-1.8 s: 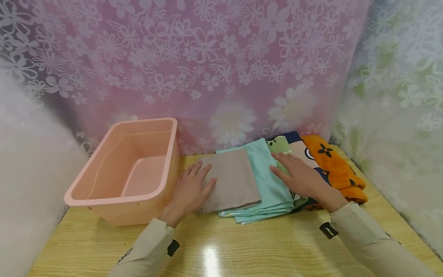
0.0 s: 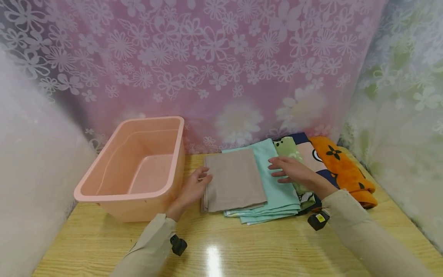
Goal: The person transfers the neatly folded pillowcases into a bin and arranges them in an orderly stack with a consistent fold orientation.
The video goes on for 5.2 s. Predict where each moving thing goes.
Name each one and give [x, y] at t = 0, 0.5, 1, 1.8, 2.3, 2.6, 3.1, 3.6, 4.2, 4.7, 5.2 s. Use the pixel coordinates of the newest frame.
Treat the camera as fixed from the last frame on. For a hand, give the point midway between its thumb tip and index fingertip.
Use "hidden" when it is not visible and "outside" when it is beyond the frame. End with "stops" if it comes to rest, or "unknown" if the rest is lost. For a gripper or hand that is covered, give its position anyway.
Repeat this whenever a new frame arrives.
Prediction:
left hand: [216, 171] [215, 172] [211, 174] [206, 175] [209, 177] [212, 180] [216, 180] [217, 182] [216, 181] [216, 178] [220, 171]
right hand: [274, 160] [270, 166] [266, 171] [263, 172] [263, 172] [263, 171] [259, 172] [258, 174] [259, 174] [258, 169] [261, 164]

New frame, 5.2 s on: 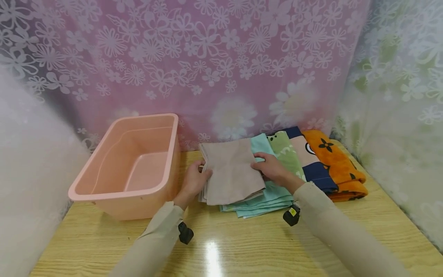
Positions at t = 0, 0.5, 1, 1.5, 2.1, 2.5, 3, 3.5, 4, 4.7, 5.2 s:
folded beige pillowcase: [230, 172] [236, 165] [238, 154] [224, 143] [199, 137] [183, 135] [157, 139] [142, 144] [135, 148] [129, 152] [128, 152]
left hand: [215, 167] [219, 159] [218, 148] [202, 135] [179, 127] [166, 128] [142, 131] [128, 138] [124, 141] [120, 149] [122, 149]
right hand: [255, 159] [262, 150] [265, 136] [254, 122] [230, 114] [214, 116] [188, 123] [174, 130] [164, 134] [161, 135] [160, 137]

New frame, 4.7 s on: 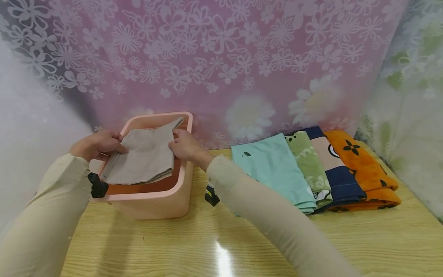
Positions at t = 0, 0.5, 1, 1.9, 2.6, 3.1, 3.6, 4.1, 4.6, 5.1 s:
folded beige pillowcase: [144, 155] [144, 156] [145, 157] [145, 159] [165, 175] stops
left hand: [135, 149] [137, 149] [137, 149] [137, 151] [146, 142] [169, 131] [204, 140] [232, 158] [244, 167] [247, 177]
right hand: [176, 135] [175, 137] [175, 139] [175, 140] [174, 139] [204, 131] [241, 143] [273, 153] [291, 158] [299, 165]

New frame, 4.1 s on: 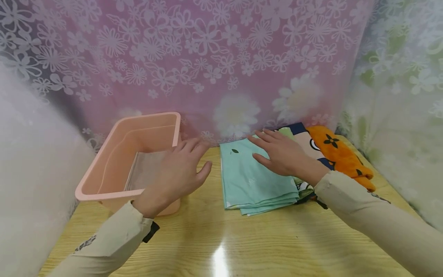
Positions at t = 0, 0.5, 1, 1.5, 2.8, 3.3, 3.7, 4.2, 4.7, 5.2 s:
left hand: [216, 153] [229, 161] [233, 172] [232, 175] [224, 169] [227, 171] [233, 172] [237, 173] stops
right hand: [256, 148] [273, 152] [282, 159] [284, 160] [286, 154] [283, 159] stops

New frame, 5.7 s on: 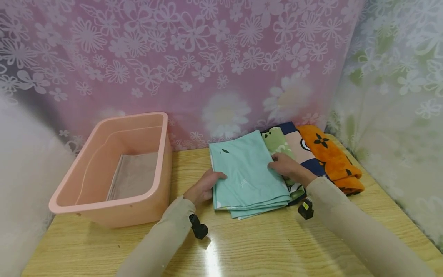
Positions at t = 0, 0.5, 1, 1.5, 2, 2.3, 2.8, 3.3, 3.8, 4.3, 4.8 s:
folded mint green pillowcase: [247, 173] [247, 173] [245, 171] [245, 169] [246, 168] [243, 166] [236, 161] [221, 156] [202, 153] [183, 146] [163, 146]
left hand: [229, 171] [229, 170] [226, 167] [223, 163] [218, 159] [212, 155] [204, 148] [191, 144] [175, 142] [157, 136] [143, 134]
right hand: [273, 162] [273, 159] [272, 156] [273, 150] [275, 146] [273, 142] [267, 133] [253, 126] [234, 121] [216, 118] [199, 120]

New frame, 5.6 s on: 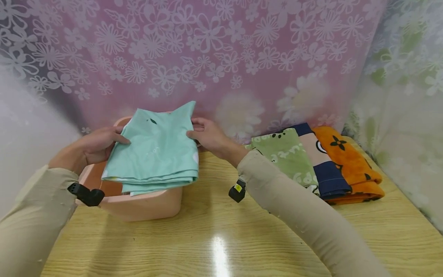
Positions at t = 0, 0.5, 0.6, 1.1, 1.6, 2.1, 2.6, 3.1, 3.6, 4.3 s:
folded mint green pillowcase: [156, 150] [144, 152] [142, 152] [132, 153] [131, 155] [132, 157] [132, 156] [132, 156] [132, 156] [143, 169]
left hand: [140, 136] [131, 137] [129, 136] [120, 136] [120, 142] [121, 145] [120, 145] [121, 144] [122, 143] [138, 140]
right hand: [192, 127] [182, 129] [179, 129] [169, 130] [168, 133] [169, 134] [168, 134] [168, 134] [164, 140] [174, 141]

